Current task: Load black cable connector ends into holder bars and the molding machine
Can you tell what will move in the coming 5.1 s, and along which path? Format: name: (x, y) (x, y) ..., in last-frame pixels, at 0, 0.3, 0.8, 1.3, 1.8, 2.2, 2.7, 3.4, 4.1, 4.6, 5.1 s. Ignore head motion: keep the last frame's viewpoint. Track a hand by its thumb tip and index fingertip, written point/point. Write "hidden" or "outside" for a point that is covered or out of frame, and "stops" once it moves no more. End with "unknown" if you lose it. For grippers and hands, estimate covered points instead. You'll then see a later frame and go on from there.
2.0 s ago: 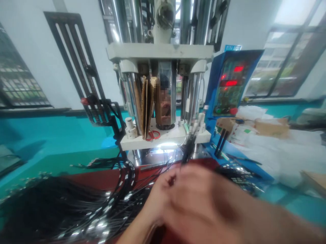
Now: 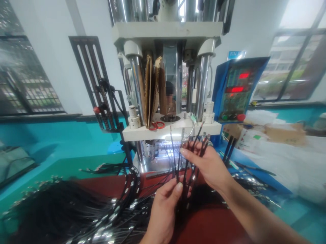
bunch of black cables with metal connectors: (186, 175) (188, 176) (188, 177) (189, 177) (190, 176) (188, 178) (197, 194) (209, 199) (221, 226) (205, 216) (209, 218)
metal connector holder bar: hidden hidden hidden hidden hidden hidden hidden hidden hidden (190, 161) (215, 175)
left hand: (182, 185)/(185, 180) (183, 184)/(183, 177) (180, 184)/(182, 181) (178, 184)/(180, 179) (184, 182)/(187, 192) (191, 193)/(193, 194) (211, 214)/(207, 211) (218, 199)/(214, 197) (227, 216)/(226, 213) (212, 201)/(210, 201) (217, 204)/(215, 203)
right hand: (183, 151)/(182, 147) (181, 152)/(183, 153) (182, 149)/(181, 147) (186, 144)/(185, 146) (186, 140)/(184, 147) (186, 136)/(183, 141) (188, 161)/(188, 168) (209, 157)/(204, 155) (198, 167)/(195, 171) (188, 173)/(188, 170) (230, 190)/(219, 187)

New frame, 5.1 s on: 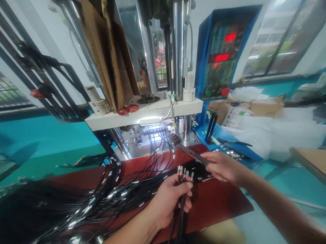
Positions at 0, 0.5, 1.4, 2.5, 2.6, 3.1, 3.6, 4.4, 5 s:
bunch of black cables with metal connectors: (183, 197) (186, 200) (185, 200) (185, 201) (185, 201) (188, 204) (189, 205) (184, 206) (186, 207)
metal connector holder bar: (194, 155) (196, 166) (196, 168) (202, 171) (200, 173) (200, 176) (196, 175) (202, 175) (200, 175)
left hand: (192, 183)/(191, 181) (198, 188)/(196, 189) (201, 190)/(202, 195) (197, 183)/(195, 186) (195, 182)/(194, 184) (202, 188)/(199, 192) (203, 190)/(200, 195) (197, 183)/(192, 183) (200, 186)/(197, 190)
right hand: (206, 168)/(197, 166) (205, 169)/(196, 164) (203, 171)/(195, 165) (208, 172)/(199, 167) (209, 173)/(199, 168) (205, 174)/(197, 170) (204, 176)/(195, 172) (209, 176)/(201, 173) (208, 177)/(199, 173)

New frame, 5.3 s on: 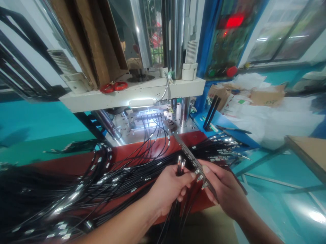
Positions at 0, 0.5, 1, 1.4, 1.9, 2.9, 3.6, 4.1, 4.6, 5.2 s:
metal connector holder bar: (195, 163) (191, 162) (199, 165) (200, 165) (198, 166) (195, 167) (200, 167) (200, 168) (198, 169) (197, 170)
left hand: (196, 175)/(192, 178) (197, 174)/(191, 178) (187, 168)/(190, 169) (187, 170)/(190, 170) (197, 175)/(192, 175) (196, 176)/(193, 176) (182, 162)/(185, 167) (188, 166)/(187, 171) (189, 169)/(186, 173) (186, 171)/(186, 174)
right hand: (203, 165)/(193, 161) (201, 169)/(192, 162) (210, 170)/(199, 164) (211, 168)/(198, 163) (209, 169)/(197, 164) (205, 172)/(194, 166) (210, 175)/(200, 168) (210, 176)/(199, 168) (208, 177)/(198, 169) (207, 172)/(196, 165)

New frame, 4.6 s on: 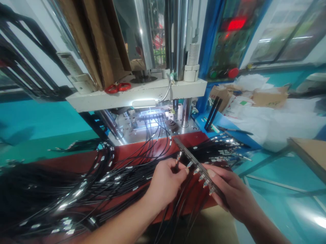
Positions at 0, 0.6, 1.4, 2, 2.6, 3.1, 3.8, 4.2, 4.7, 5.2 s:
left hand: (190, 169)/(187, 172) (187, 170)/(188, 174) (192, 165)/(187, 171) (177, 157)/(181, 161) (187, 163)/(186, 174) (187, 161)/(186, 172) (176, 158)/(175, 168) (183, 160)/(184, 169) (184, 160)/(184, 173) (182, 160)/(178, 175)
right hand: (209, 176)/(199, 169) (208, 171)/(197, 165) (205, 171)/(196, 166) (210, 174)/(200, 170) (209, 180)/(199, 170) (208, 172)/(198, 167) (211, 175)/(200, 169) (210, 180)/(200, 171) (209, 177)/(199, 169) (207, 175)/(197, 168)

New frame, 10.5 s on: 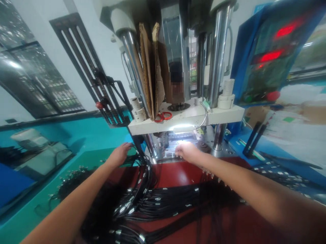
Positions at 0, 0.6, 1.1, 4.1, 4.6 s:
bunch of black cables with metal connectors: (215, 200) (215, 200) (215, 200) (181, 162) (186, 158)
metal connector holder bar: (216, 176) (216, 176) (216, 176) (184, 138) (185, 138)
plastic molding runner: (177, 152) (209, 150) outside hidden hidden
left hand: (127, 148)/(133, 145) (122, 158)/(129, 152) unknown
right hand: (177, 154)/(177, 155) (224, 158)/(220, 158) outside (191, 139)/(192, 138) (193, 140)/(192, 139)

